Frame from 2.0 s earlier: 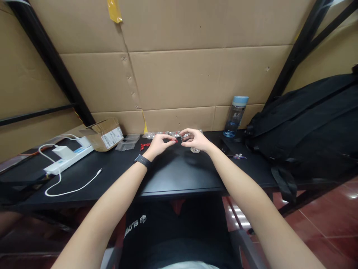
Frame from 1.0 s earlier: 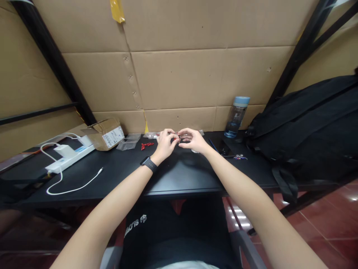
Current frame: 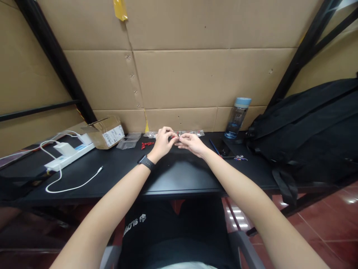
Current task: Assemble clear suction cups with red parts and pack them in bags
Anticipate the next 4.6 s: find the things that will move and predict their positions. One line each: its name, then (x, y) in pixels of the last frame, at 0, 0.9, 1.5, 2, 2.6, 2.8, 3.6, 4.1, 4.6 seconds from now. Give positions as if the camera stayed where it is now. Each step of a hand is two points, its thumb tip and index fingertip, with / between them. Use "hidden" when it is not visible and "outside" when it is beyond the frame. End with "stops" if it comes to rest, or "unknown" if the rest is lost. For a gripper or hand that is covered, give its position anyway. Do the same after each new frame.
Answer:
clear suction cup: (179, 139) (179, 140) (179, 143) (179, 143) (176, 145) stops
left hand: (177, 137)/(177, 138) (180, 145)/(181, 137) (181, 150)/(181, 141) (181, 150)/(181, 141) (176, 146)/(175, 143) (171, 143)/(173, 139) (167, 144)/(172, 141) (168, 145)/(173, 142) (173, 148)/(176, 145)
right hand: (178, 137)/(180, 140) (181, 142)/(181, 145) (181, 144)/(181, 147) (181, 145)/(180, 147) (187, 139)/(187, 143) stops

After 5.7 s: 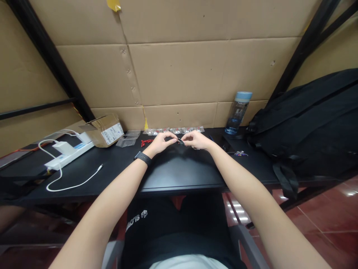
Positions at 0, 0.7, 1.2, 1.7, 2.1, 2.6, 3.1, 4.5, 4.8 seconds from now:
right hand: (182, 144)/(181, 145) (179, 144)/(180, 144) (179, 143)/(179, 144) (180, 146)/(181, 148) (181, 145)/(176, 135) (179, 147)/(175, 133) (181, 145)/(179, 135) (181, 146)/(179, 139) (179, 148)/(177, 143)

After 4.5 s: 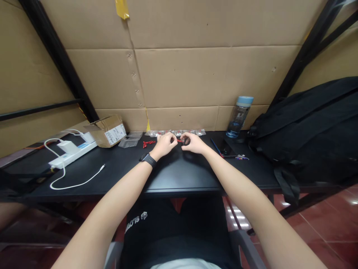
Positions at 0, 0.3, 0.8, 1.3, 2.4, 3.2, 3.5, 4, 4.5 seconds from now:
clear suction cup: (181, 140) (180, 144) (178, 149) (175, 150) stops
small red plastic part: (182, 140) (182, 144) (178, 148) (174, 148) (174, 148) (174, 148) (174, 148) hidden hidden
clear suction cup: (196, 149) (196, 149) (196, 149) (196, 149) (196, 147) (184, 136) (182, 134) stops
left hand: (176, 140)/(175, 142) (177, 141)/(176, 143) (179, 148)/(178, 147) (161, 143)/(165, 140) (154, 144)/(154, 147) (178, 138)/(178, 137) stops
right hand: (183, 148)/(181, 141) (180, 150)/(179, 145) (181, 154)/(179, 150) (197, 151)/(193, 145) (198, 152)/(191, 145) (185, 143)/(184, 133) (185, 142)/(184, 130) (184, 143)/(183, 131) (182, 144)/(181, 133)

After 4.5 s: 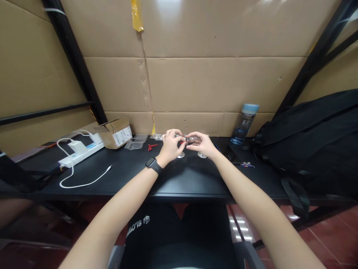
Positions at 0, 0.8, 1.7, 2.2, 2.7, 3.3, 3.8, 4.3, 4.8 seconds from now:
clear suction cup: (186, 140) (186, 141) (186, 141) (186, 141) (187, 141) (188, 144) (189, 147) (190, 147) (192, 147)
small red plastic part: (185, 142) (184, 143) (184, 143) (184, 143) (185, 142) (187, 144) (189, 148) stops
left hand: (185, 143)/(185, 143) (184, 144)/(184, 144) (184, 143)/(184, 144) (184, 143)/(185, 144) (185, 142)/(185, 143) (185, 143)/(186, 143) (190, 151)/(189, 150) (188, 153)/(189, 149) (188, 153)/(189, 149)
right hand: (188, 149)/(187, 138) (186, 149)/(186, 139) (186, 149)/(186, 139) (186, 148)/(188, 137) (187, 142)/(186, 143) (189, 146)/(189, 148) (189, 148)/(189, 150) (190, 147)/(190, 149) (194, 146)/(194, 148)

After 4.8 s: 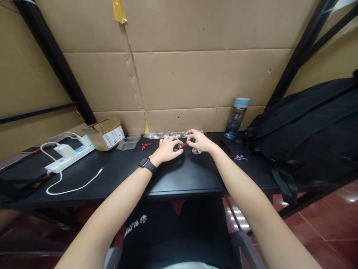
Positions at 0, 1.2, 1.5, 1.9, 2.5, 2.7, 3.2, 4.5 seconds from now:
clear suction cup: (177, 149) (176, 151) (175, 149) (175, 147) (173, 139) (175, 137) (178, 150) (178, 149)
small red plastic part: (180, 146) hidden hidden hidden (170, 139) (172, 138) (176, 149) (179, 149)
clear suction cup: (186, 143) (184, 151) (184, 151) (184, 149) (182, 140) (181, 136) (180, 149) (182, 148)
small red plastic part: (185, 145) (185, 148) (185, 148) (185, 144) (185, 139) (186, 135) (183, 147) (183, 148)
left hand: (182, 150)/(183, 146) (174, 149)/(175, 151) (172, 147)/(175, 148) (172, 145)/(174, 146) (172, 138)/(172, 140) (173, 139)/(173, 140) (176, 149)/(176, 150) (175, 151)/(177, 149)
right hand: (188, 143)/(188, 144) (185, 148)/(184, 148) (186, 149)/(186, 150) (185, 147)/(185, 148) (185, 139)/(184, 141) (183, 136)/(184, 138) (181, 150)/(181, 150) (179, 155)/(176, 148)

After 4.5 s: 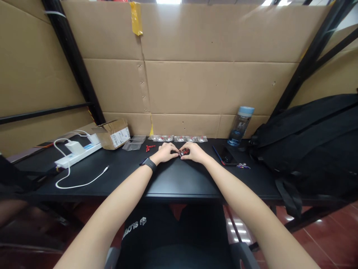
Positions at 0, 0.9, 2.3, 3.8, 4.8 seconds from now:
clear suction cup: (181, 153) (183, 149) (188, 145) hidden hidden
small red plastic part: (182, 152) (184, 149) (188, 146) hidden hidden
clear suction cup: (185, 152) (187, 147) (192, 144) hidden hidden
small red plastic part: (186, 152) (188, 147) (193, 145) hidden hidden
small clear plastic bag: (133, 146) (133, 146) (172, 159) stops
left hand: (178, 154)/(180, 153) (158, 143)/(160, 140) (173, 148)/(175, 144) (172, 171)/(181, 164) (174, 172)/(182, 166)
right hand: (181, 159)/(179, 152) (184, 153)/(182, 148) (189, 149)/(186, 143) (187, 164)/(186, 159) (181, 163)/(180, 157)

